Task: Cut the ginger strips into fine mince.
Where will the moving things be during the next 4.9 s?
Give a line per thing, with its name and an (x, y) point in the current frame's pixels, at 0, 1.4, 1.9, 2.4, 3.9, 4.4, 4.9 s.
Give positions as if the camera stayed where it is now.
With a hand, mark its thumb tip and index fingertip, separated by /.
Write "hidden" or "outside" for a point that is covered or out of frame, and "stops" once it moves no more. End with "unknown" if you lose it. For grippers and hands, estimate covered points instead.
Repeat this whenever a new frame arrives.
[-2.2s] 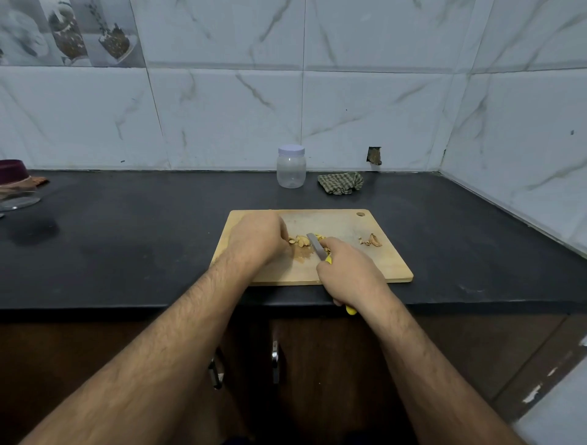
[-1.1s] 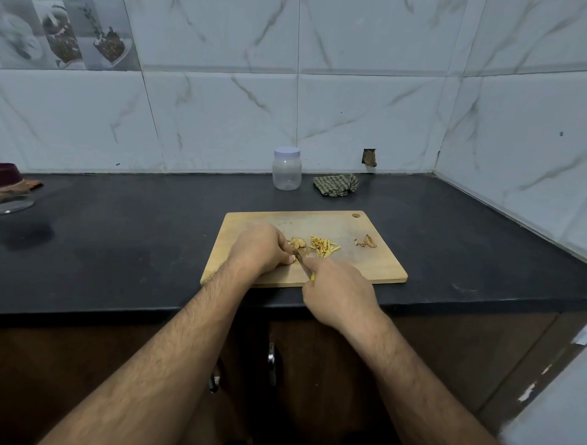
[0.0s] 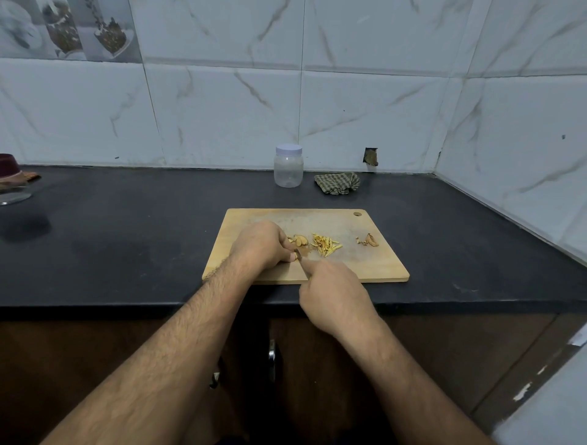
small knife with yellow handle: (304, 265) (304, 269) (302, 267) (309, 277) (315, 274) (317, 274) (307, 268)
left hand: (294, 256)/(291, 255) (293, 256)/(291, 251) (293, 255)/(292, 252) (288, 253)/(291, 251) (285, 252)/(286, 255) (265, 241)/(271, 251) (265, 240)/(270, 248)
right hand: (308, 280)/(296, 267) (307, 280)/(299, 247) (306, 277)/(294, 254) (310, 282)/(299, 259) (313, 277)/(306, 258) (320, 282)/(309, 273) (313, 278)/(302, 262)

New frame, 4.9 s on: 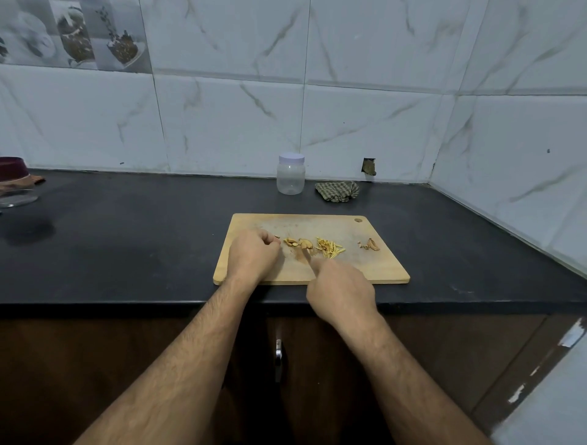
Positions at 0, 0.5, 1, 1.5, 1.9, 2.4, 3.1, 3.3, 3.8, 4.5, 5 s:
small knife with yellow handle: (314, 269) (331, 267) (331, 265) (331, 262) (328, 261) (325, 259) (328, 270) (325, 272) (320, 276) stops
thin ginger slice: hidden hidden hidden hidden (280, 237) (282, 237) (302, 255) stops
left hand: (272, 243)/(278, 250) (284, 246)/(288, 244) (305, 244)/(313, 237) (304, 236)/(308, 231) (275, 225)/(281, 219) (273, 232)/(282, 233) (302, 256)/(297, 259) (297, 256)/(295, 259) (300, 255)/(297, 258) (299, 255)/(294, 259) (305, 259)/(297, 257)
right hand: (320, 279)/(309, 264) (335, 274)/(322, 245) (330, 270)/(321, 254) (329, 266)/(322, 249) (328, 267)/(321, 256) (329, 262)/(318, 237) (330, 278)/(320, 262) (326, 279)/(318, 262) (319, 283)/(313, 277) (320, 281)/(311, 272) (326, 285)/(313, 263)

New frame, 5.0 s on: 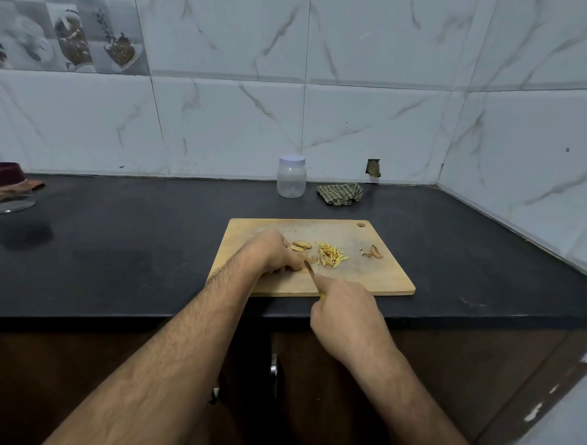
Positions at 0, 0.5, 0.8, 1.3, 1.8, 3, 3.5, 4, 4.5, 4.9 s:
thin ginger slice: hidden hidden hidden (284, 252) (285, 252) (299, 265) stops
left hand: (303, 268)/(294, 266) (301, 268)/(292, 269) (300, 267)/(291, 268) (270, 250)/(276, 254) (286, 247)/(283, 251) (296, 263)/(292, 264) stops
right hand: (323, 298)/(309, 274) (315, 292)/(303, 281) (321, 300)/(311, 281) (315, 292)/(304, 276) (324, 285)/(320, 262) (317, 286)/(307, 266) (317, 286)/(306, 260) (318, 292)/(303, 275) (315, 288)/(303, 263) (316, 291)/(300, 269)

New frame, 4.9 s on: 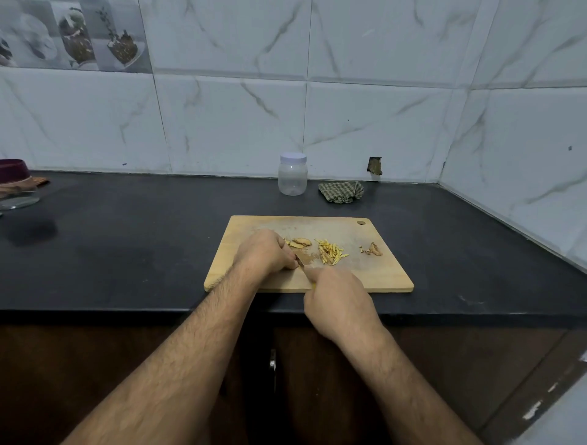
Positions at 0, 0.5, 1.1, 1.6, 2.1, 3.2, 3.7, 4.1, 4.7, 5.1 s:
small knife with yellow handle: (310, 278) (314, 282) (317, 290) (315, 281) (331, 272) (324, 270) (320, 277) (312, 280) (308, 277) (302, 271)
thin ginger slice: hidden hidden hidden (285, 242) (285, 242) (284, 241) (291, 258) stops
left hand: (296, 263)/(293, 263) (294, 261)/(287, 262) (296, 262)/(286, 260) (274, 248)/(276, 253) (273, 236)/(275, 232) (276, 234)/(281, 237) (291, 258)/(288, 261) (280, 254)/(285, 264) (286, 260)/(287, 263) (287, 260)/(288, 263)
right hand: (314, 287)/(299, 266) (316, 286)/(303, 269) (321, 294)/(308, 280) (317, 283)/(307, 267) (333, 280)/(323, 256) (328, 272)/(320, 261) (324, 283)/(308, 263) (312, 289)/(305, 278) (313, 283)/(303, 267) (305, 287)/(297, 273)

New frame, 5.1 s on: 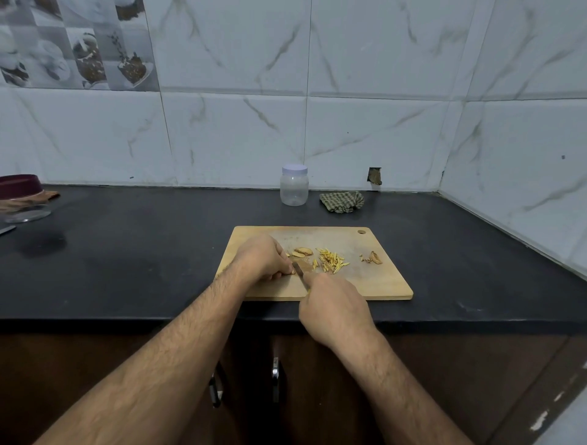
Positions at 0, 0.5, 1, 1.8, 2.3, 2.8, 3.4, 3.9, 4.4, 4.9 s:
small knife with yellow handle: (304, 280) (300, 279) (295, 276) (300, 278) (298, 277) (302, 282) (298, 279) (303, 286) (298, 282) (306, 294)
right hand: (307, 295)/(299, 282) (305, 296)/(298, 289) (307, 299)/(295, 281) (306, 296)/(298, 275) (306, 297)/(296, 276) (311, 303)/(300, 277) (304, 298)/(295, 275) (313, 307)/(303, 285) (306, 302)/(296, 279) (312, 305)/(301, 292)

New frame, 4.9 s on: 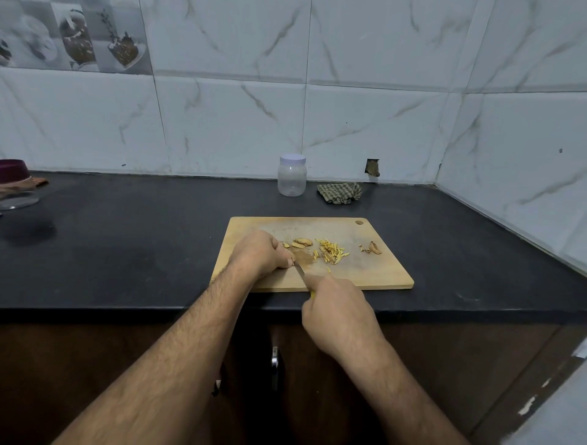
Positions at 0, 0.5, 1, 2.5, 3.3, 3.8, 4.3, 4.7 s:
small knife with yellow handle: (306, 284) (299, 269) (298, 274) (304, 283) (290, 276) (320, 270) (330, 272) (320, 269)
thin ginger slice: (293, 263) (293, 263) (295, 262) (293, 261) (295, 258) (319, 257) hidden hidden
left hand: (290, 261)/(289, 264) (289, 261)/(289, 265) (291, 260)/(290, 265) (289, 262)/(286, 264) (266, 250)/(274, 254) (266, 249)/(272, 256) (266, 247)/(271, 257) (279, 244)/(280, 242)
right hand: (313, 295)/(302, 281) (307, 290)/(296, 274) (306, 295)/(295, 277) (309, 293)/(297, 281) (295, 284)/(285, 267) (322, 280)/(313, 256) (333, 281)/(324, 257) (326, 278)/(317, 276)

